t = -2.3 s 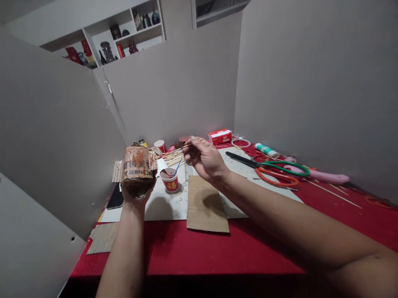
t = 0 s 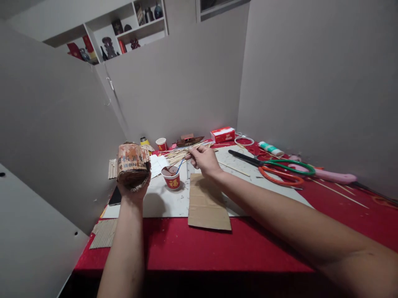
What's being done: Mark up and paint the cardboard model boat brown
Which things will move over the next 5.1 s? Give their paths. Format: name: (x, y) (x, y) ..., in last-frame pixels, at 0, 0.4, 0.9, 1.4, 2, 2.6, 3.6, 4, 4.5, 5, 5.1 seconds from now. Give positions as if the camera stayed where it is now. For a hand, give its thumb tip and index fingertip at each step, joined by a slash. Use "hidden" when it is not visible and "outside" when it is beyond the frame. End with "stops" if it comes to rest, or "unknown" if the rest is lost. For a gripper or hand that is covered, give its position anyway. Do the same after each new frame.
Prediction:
cardboard model boat: (133, 165) (133, 165) (134, 165) (135, 166) (140, 165) stops
thin wooden paint stick: (186, 156) (186, 158) (188, 158) (188, 158) (188, 151) (181, 149) (178, 153) (180, 151) (183, 144) stops
left hand: (118, 169)/(133, 157) (118, 167)/(132, 158) (117, 168)/(133, 159) (119, 166)/(131, 157) (124, 165)/(136, 156) (129, 163)/(142, 154) (126, 164)/(142, 156) (126, 164)/(141, 156) (127, 163)/(141, 154) (128, 165)/(141, 157) (128, 165)/(141, 158)
right hand: (185, 146)/(190, 154) (188, 151)/(193, 155) (191, 151)/(195, 155) (193, 152)/(193, 155) (197, 143)/(192, 146) (192, 140)/(192, 144) (187, 146)/(187, 149) (187, 140)/(188, 147) (191, 133)/(191, 140) stops

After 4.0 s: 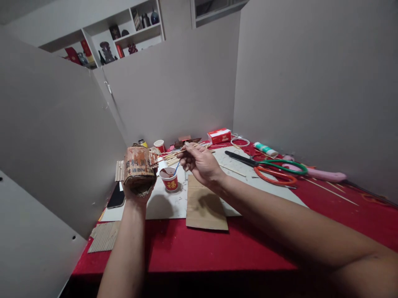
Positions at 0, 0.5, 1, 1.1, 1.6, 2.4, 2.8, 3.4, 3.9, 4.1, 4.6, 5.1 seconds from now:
cardboard model boat: (140, 169) (142, 170) (140, 169) (140, 169) (140, 170) (139, 170) (138, 170) (139, 169) (138, 169) (137, 169) (131, 169) (131, 169)
thin wooden paint stick: (177, 153) (180, 146) (180, 147) (178, 148) (177, 150) (179, 149) (179, 150) (179, 152) (182, 148) (184, 143) (163, 171) (161, 173)
left hand: (124, 167)/(139, 158) (125, 166)/(139, 157) (126, 167)/(139, 159) (126, 168)/(140, 160) (126, 167)/(140, 160) (125, 169)/(139, 160) (125, 169)/(140, 159) (125, 168)/(138, 158) (123, 167)/(137, 156) (123, 168)/(136, 157) (120, 170)/(132, 159) (118, 171)/(130, 160)
right hand: (183, 142)/(184, 149) (188, 136)/(187, 142) (187, 135)/(188, 144) (186, 137)/(188, 145) (184, 140)/(186, 147) (185, 139)/(186, 146) (184, 140)/(186, 148) (186, 139)/(185, 147) (191, 135)/(188, 142) (194, 133)/(189, 139) (178, 180)/(166, 177) (176, 187)/(163, 182)

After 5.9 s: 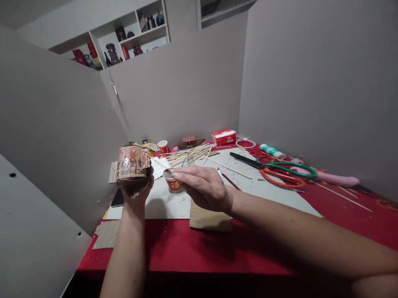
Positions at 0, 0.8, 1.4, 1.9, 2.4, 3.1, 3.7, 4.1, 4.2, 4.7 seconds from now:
thin wooden paint stick: (167, 171) (167, 181) (167, 183) (167, 181) (169, 178) (171, 174) (175, 182) (174, 177) (172, 178) (160, 179)
right hand: (182, 185)/(171, 179) (182, 197)/(171, 190) (181, 197)/(169, 191) (181, 195)/(169, 190) (180, 193)/(169, 188) (185, 190)/(174, 187) (187, 193)/(176, 191) (189, 190)/(177, 187) (187, 193)/(174, 189) (176, 198)/(165, 191)

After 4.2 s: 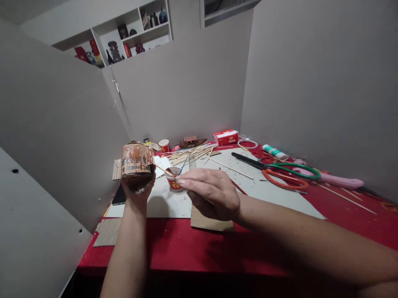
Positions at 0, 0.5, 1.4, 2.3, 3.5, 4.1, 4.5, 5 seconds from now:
cardboard model boat: (137, 166) (141, 167) (146, 167) (149, 169) (147, 163) (142, 161) (141, 159) (131, 155)
thin wooden paint stick: (175, 177) (162, 178) (176, 154) (174, 153) (177, 152) (174, 167) (172, 159) (193, 137)
left hand: (125, 166)/(136, 158) (129, 167)/(141, 158) (128, 163)/(144, 155) (133, 164)/(144, 158) (132, 159)/(145, 152) (123, 159)/(134, 151) (125, 157)/(136, 149) (118, 157)/(124, 151)
right hand: (189, 192)/(177, 187) (178, 197)/(167, 190) (186, 159)/(178, 153) (181, 150)/(183, 159) (187, 152)/(176, 153) (187, 169)/(177, 176) (184, 170)/(169, 159) (199, 139)/(194, 139)

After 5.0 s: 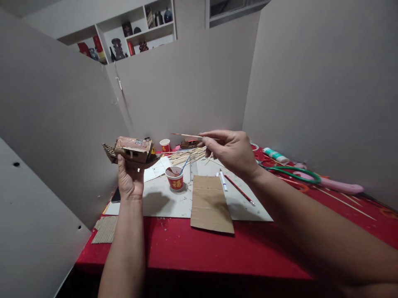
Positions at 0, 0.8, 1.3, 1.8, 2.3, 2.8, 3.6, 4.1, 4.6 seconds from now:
cardboard model boat: (132, 152) (138, 149) (142, 148) (138, 148) (140, 150) (145, 152) (147, 149) stops
thin wooden paint stick: (197, 137) (183, 165) (177, 168) (183, 163) (187, 160) (198, 143) (200, 142) (190, 154) (186, 157)
left hand: (119, 154)/(125, 148) (128, 154)/(130, 149) (137, 156)/(133, 148) (135, 155)/(131, 150) (138, 156)/(132, 152) (146, 158)/(136, 152) (152, 157)/(138, 149) (155, 157)/(138, 147) (155, 159)/(136, 147)
right hand: (202, 139)/(197, 139) (182, 161)/(181, 169) (176, 171)/(175, 176) (184, 156)/(184, 162) (190, 151)/(194, 159) (207, 134)/(206, 142) (212, 136)/(204, 142) (204, 160)/(197, 154) (201, 169)/(191, 161)

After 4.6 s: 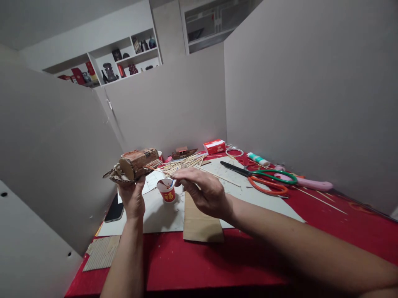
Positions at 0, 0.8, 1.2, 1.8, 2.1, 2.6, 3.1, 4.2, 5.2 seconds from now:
cardboard model boat: (136, 166) (135, 166) (132, 166) (132, 166) (130, 166) (130, 166) (126, 166) (129, 168) (139, 167)
thin wooden paint stick: (168, 175) (170, 173) (176, 168) (174, 164) (172, 174) (177, 167) (172, 177) (178, 173) (181, 157)
left hand: (145, 176)/(126, 165) (145, 176)/(125, 165) (143, 176)/(123, 165) (142, 176)/(120, 165) (141, 175)/(121, 165) (139, 176)/(120, 168) (133, 174)/(116, 166) (137, 174)/(123, 168) (145, 175)/(134, 169)
right hand: (183, 184)/(172, 178) (185, 181)/(174, 176) (192, 171)/(183, 167) (188, 170)/(179, 166) (186, 184)/(176, 179) (192, 164)/(185, 164) (174, 172)/(174, 177) (180, 165)/(181, 169) (189, 151)/(188, 155)

